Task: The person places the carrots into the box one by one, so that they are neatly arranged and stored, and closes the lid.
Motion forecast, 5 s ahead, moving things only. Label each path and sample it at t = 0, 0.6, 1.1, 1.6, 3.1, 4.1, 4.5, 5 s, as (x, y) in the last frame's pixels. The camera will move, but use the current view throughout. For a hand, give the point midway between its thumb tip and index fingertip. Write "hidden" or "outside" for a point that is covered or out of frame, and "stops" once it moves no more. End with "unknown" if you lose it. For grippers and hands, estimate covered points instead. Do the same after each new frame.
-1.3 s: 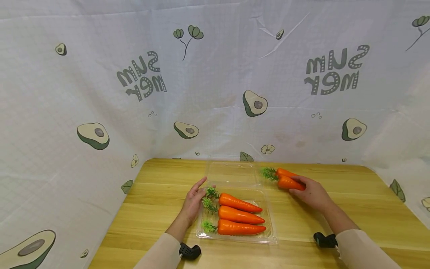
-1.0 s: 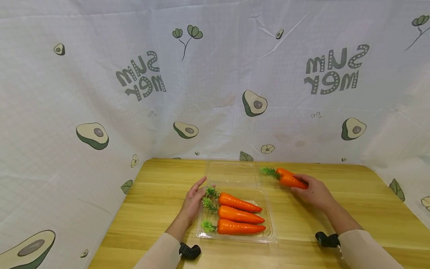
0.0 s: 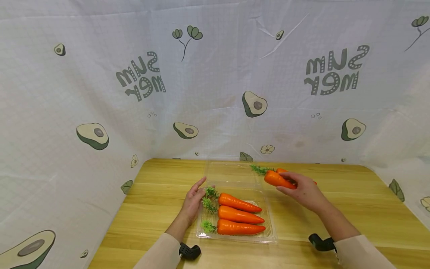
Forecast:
orange carrot with green top: (277, 180) (264, 186) (252, 195) (240, 212) (235, 215) stops
orange carrot with green top: (282, 171) (282, 171) (282, 171) (282, 171) (282, 171) (282, 171) (282, 171) (290, 176)
right hand: (286, 183) (272, 190) (259, 200) (246, 215) (243, 215) (271, 189) (287, 183) (302, 179)

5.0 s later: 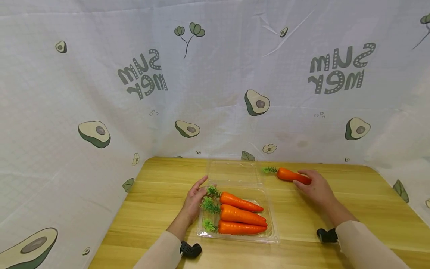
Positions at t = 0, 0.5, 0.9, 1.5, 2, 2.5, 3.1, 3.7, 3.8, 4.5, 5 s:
orange carrot with green top: (294, 176) (293, 176) (293, 177) (289, 173) (272, 173) (256, 182) (243, 194) (239, 199) stops
right hand: (305, 178) (310, 182) (310, 183) (305, 180) (289, 180) (274, 188) (260, 199) (254, 204) (254, 205) (255, 205) (275, 185)

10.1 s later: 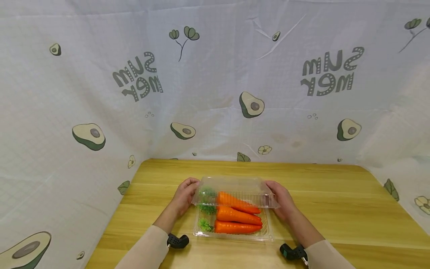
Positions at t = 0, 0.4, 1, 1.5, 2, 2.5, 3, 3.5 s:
orange carrot with green top: (236, 216) (236, 216) (236, 216) (236, 214) (235, 193) stops
orange carrot with green top: (235, 203) (235, 203) (235, 203) (235, 201) (234, 183) stops
clear plastic box with hinged lid: (234, 208) (234, 208) (233, 210) (233, 208) (232, 190) stops
left hand: (207, 184) (207, 187) (203, 205) (204, 210) (207, 200) stops
right hand: (273, 184) (276, 193) (280, 210) (277, 213) (274, 200) stops

